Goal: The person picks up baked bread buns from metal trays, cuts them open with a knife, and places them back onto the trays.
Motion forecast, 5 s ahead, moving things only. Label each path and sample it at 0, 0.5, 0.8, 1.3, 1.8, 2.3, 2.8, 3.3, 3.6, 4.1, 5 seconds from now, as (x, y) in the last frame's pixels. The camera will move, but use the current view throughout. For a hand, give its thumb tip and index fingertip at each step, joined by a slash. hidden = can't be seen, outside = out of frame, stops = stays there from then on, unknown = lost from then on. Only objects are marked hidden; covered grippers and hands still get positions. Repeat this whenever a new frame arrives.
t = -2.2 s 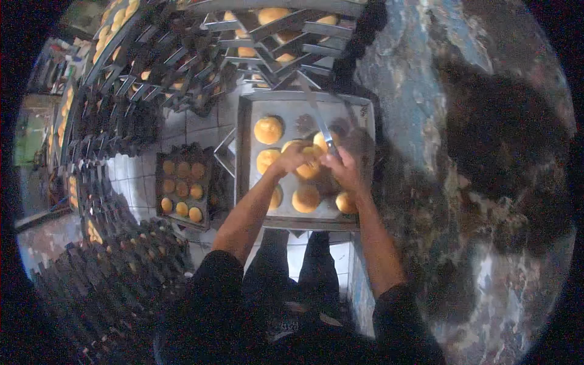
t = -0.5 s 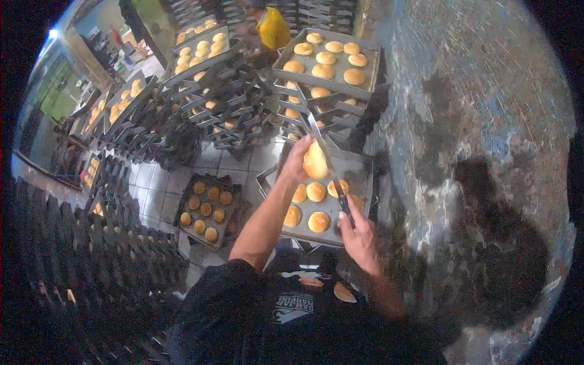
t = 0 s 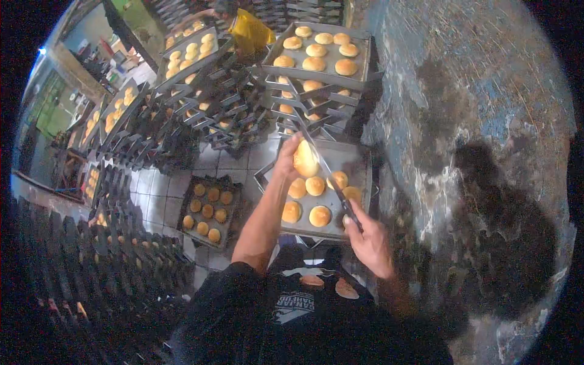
long knife with black handle: (327, 171) (332, 178) (330, 181) (333, 177) (331, 187) (333, 196) (338, 188) (338, 182) (338, 180) (361, 236) (333, 171)
round golden bun: (306, 159) (314, 173) (310, 171) (326, 181) (316, 173) (317, 172) (328, 177) (330, 175) (333, 173) (353, 168) (353, 168)
round golden bun: (338, 181) (338, 181) (338, 181) (338, 181) (338, 181) (338, 181) (338, 181) (338, 181) (338, 181) (338, 181) (308, 150)
left hand: (294, 134)/(305, 134) (309, 149)/(315, 149) (308, 148)/(314, 149) (323, 158)/(327, 161) (307, 151)/(317, 155) (302, 149)/(318, 155) (314, 160)/(333, 163) (316, 162)/(333, 164) (320, 164)/(335, 167) (340, 163)/(333, 165) (290, 138)/(307, 137)
right hand: (350, 220)/(352, 202) (346, 218)/(350, 201) (344, 226)/(348, 207) (341, 216)/(347, 199) (341, 223)/(346, 208) (342, 231)/(347, 212) (342, 212)/(347, 198) (343, 205)/(346, 195) (343, 201)/(347, 190) (361, 261)/(366, 254) (342, 210)/(345, 194)

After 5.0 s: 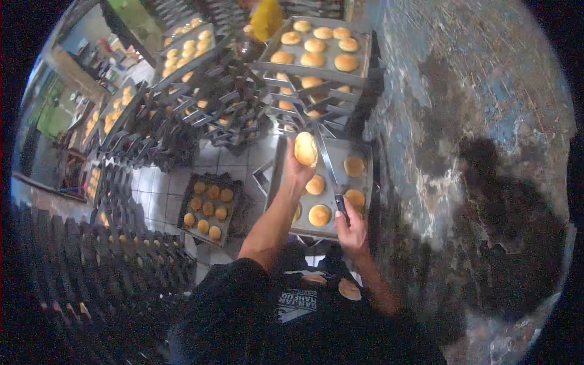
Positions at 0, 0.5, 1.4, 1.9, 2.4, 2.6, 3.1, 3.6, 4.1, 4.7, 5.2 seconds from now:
long knife with black handle: (330, 173) (322, 183) (331, 183) (328, 176) (327, 173) (328, 197) (327, 201) (345, 214) (306, 212) (296, 180) (294, 177)
round golden bun: (306, 150) (300, 147) (313, 166) (321, 175) (323, 174) (312, 169) (315, 169) (330, 160) (335, 158) stops
left hand: (287, 138)/(305, 136) (282, 137)/(297, 136) (308, 153)/(315, 150) (324, 165)/(327, 162) (324, 159)/(329, 160) (310, 150)/(315, 151) (309, 149)/(315, 151) (315, 144)/(322, 148) (242, 242)/(241, 244) (220, 237)/(222, 238) (223, 206)/(221, 204)
right hand: (339, 214)/(343, 198) (333, 227)/(338, 209) (336, 225)/(340, 206) (337, 214)/(341, 196) (336, 210)/(338, 195) (337, 231)/(340, 215) (334, 229)/(338, 217) (346, 243)/(351, 235) (321, 236)/(320, 229) (297, 202)/(297, 205) (291, 201)/(293, 203)

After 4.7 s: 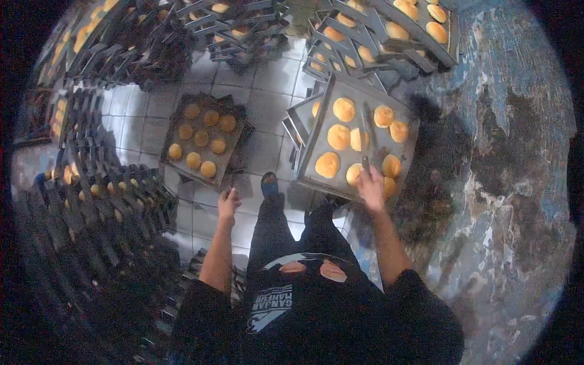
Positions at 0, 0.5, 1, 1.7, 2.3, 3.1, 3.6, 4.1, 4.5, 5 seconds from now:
long knife with black handle: (365, 141) (361, 137) (381, 185) (385, 189) (274, 205) (258, 179) (415, 184) (446, 195) (430, 182) (444, 171)
square metal tray of nine buns: (202, 139) (202, 139) (202, 139) (202, 139) (202, 139) (189, 137) (286, 136) (366, 138) (375, 144) (375, 144)
round golden bun: (208, 169) (208, 169) (208, 169) (208, 169) (208, 169) (190, 173) (268, 202) (352, 183) (368, 190) (380, 182)
round golden bun: (193, 160) (193, 160) (193, 160) (193, 160) (193, 160) (173, 160) (249, 165) (340, 154) (344, 160) (344, 160)
round golden bun: (175, 151) (175, 151) (175, 151) (175, 151) (175, 151) (155, 150) (218, 118) (315, 114) (325, 124) (325, 124)
round golden bun: (185, 131) (185, 131) (185, 131) (185, 131) (185, 131) (172, 127) (267, 100) (359, 111) (368, 117) (368, 117)
left hand: (235, 190)/(235, 189) (247, 152)/(243, 148) (355, 120)/(359, 101) (326, 131)/(309, 114) (206, 185)/(210, 192) (184, 180)/(187, 180) (251, 221)/(253, 217) (342, 196)/(333, 193) (372, 186)/(371, 172) (380, 189)/(378, 173)
right hand: (361, 169)/(359, 171) (355, 167)/(354, 167) (374, 213)/(373, 210) (386, 214)/(385, 209) (292, 229)/(296, 225) (287, 221)/(290, 210) (408, 231)/(407, 217) (432, 235)/(430, 230) (423, 219)/(420, 215) (427, 211)/(424, 208)

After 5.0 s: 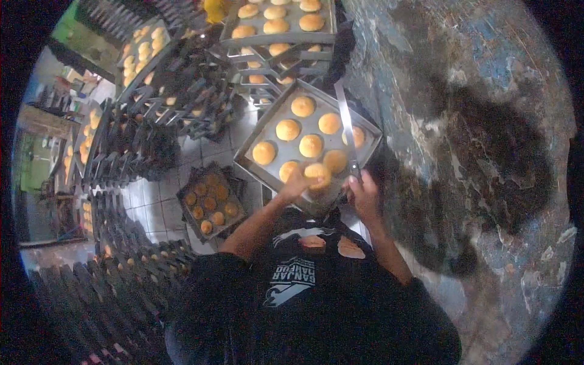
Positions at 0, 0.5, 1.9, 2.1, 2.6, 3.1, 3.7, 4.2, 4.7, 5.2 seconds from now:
long knife with black handle: (348, 132) (303, 144) (304, 166) (313, 160) (322, 181) (323, 184) (363, 226) (320, 161) (283, 162) (293, 165)
round golden bun: (317, 176) (275, 142) (278, 152) (303, 159) (292, 155) (309, 164) (318, 189) stops
round golden bun: (290, 172) (290, 172) (290, 172) (290, 172) (290, 172) (292, 171) (294, 170) (294, 163) (259, 137) (269, 148)
left hand: (317, 182)/(312, 170) (245, 143)/(269, 128) (275, 142)/(280, 133) (301, 149)/(304, 140) (293, 141)/(298, 141) (305, 149)/(310, 147) (300, 163)/(292, 159) (293, 159)/(290, 153) (231, 131)/(251, 123) (249, 134)/(264, 130)
right hand: (351, 178)/(350, 177) (331, 191)/(331, 167) (330, 208)/(330, 186) (329, 192)/(328, 173) (341, 211)/(339, 192) (334, 212)/(335, 197) (371, 254)/(372, 250) (332, 200)/(332, 187) (304, 201)/(305, 182) (317, 209)/(318, 191)

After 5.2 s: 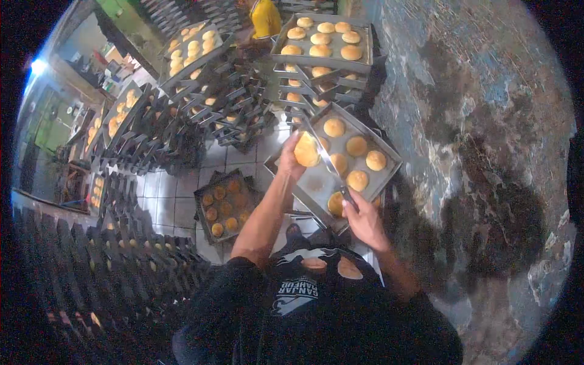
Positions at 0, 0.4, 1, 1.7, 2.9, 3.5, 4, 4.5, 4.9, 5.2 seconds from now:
long knife with black handle: (328, 162) (331, 170) (340, 182) (331, 191) (335, 173) (328, 165) (328, 168) (327, 159) (326, 172) (323, 182)
round golden bun: (307, 150) (310, 160) (324, 168) (324, 177) (315, 189) stops
round golden bun: (293, 162) (293, 162) (293, 162) (293, 162) (301, 151) (297, 143) (301, 145) (312, 157) (312, 165) (303, 164)
left hand: (293, 132)/(306, 132) (306, 140)/(315, 141) (325, 150)/(330, 150) (319, 158)/(323, 160) (300, 146)/(304, 145) (276, 132)/(293, 128) (284, 132)/(298, 130) (300, 139)/(313, 139) (310, 147)/(317, 148) (303, 150)/(311, 152)
right hand: (345, 203)/(347, 190) (349, 208)/(351, 195) (352, 203)/(351, 194) (335, 209)/(336, 200) (344, 203)/(344, 193) (348, 210)/(350, 195) (343, 209)/(346, 195) (336, 195)/(338, 181) (331, 192)/(332, 181) (337, 213)/(335, 202)

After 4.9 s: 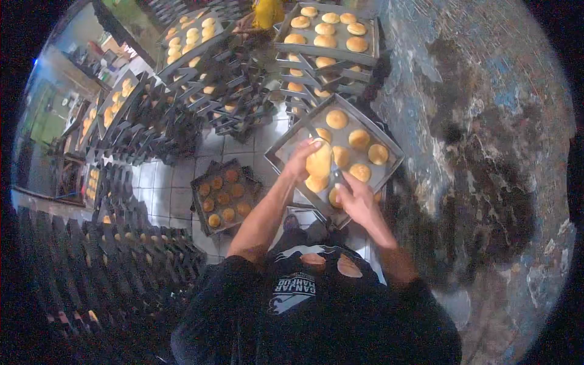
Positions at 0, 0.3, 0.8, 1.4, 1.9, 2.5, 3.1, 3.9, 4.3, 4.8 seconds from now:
long knife with black handle: (333, 166) (330, 177) (328, 175) (318, 176) (353, 209) (366, 168) (338, 153) (342, 156) (347, 167) (354, 182)
round golden bun: (318, 159) (309, 157) (318, 162) (306, 155) (301, 159) (301, 159) (301, 159) (301, 159) (301, 159) hidden
round golden bun: (322, 136) (322, 136) (322, 136) (322, 136) (322, 136) (332, 127) (308, 123) (317, 135) (320, 141) (332, 151)
left hand: (316, 140)/(323, 141) (310, 143)/(317, 145) (317, 144)/(323, 147) (300, 140)/(308, 143) (315, 132)/(305, 130) (324, 117)/(331, 118) (290, 110)/(306, 108) (311, 115)/(318, 115) (320, 122)/(326, 121) (334, 134)/(338, 135)
right hand: (339, 187)/(339, 176) (344, 209)/(342, 198) (331, 194)/(332, 183) (322, 192)/(322, 182) (359, 234)/(359, 233) (368, 201)/(371, 188) (352, 193)/(352, 176) (353, 193)/(354, 177) (361, 201)/(358, 184) (366, 214)/(361, 203)

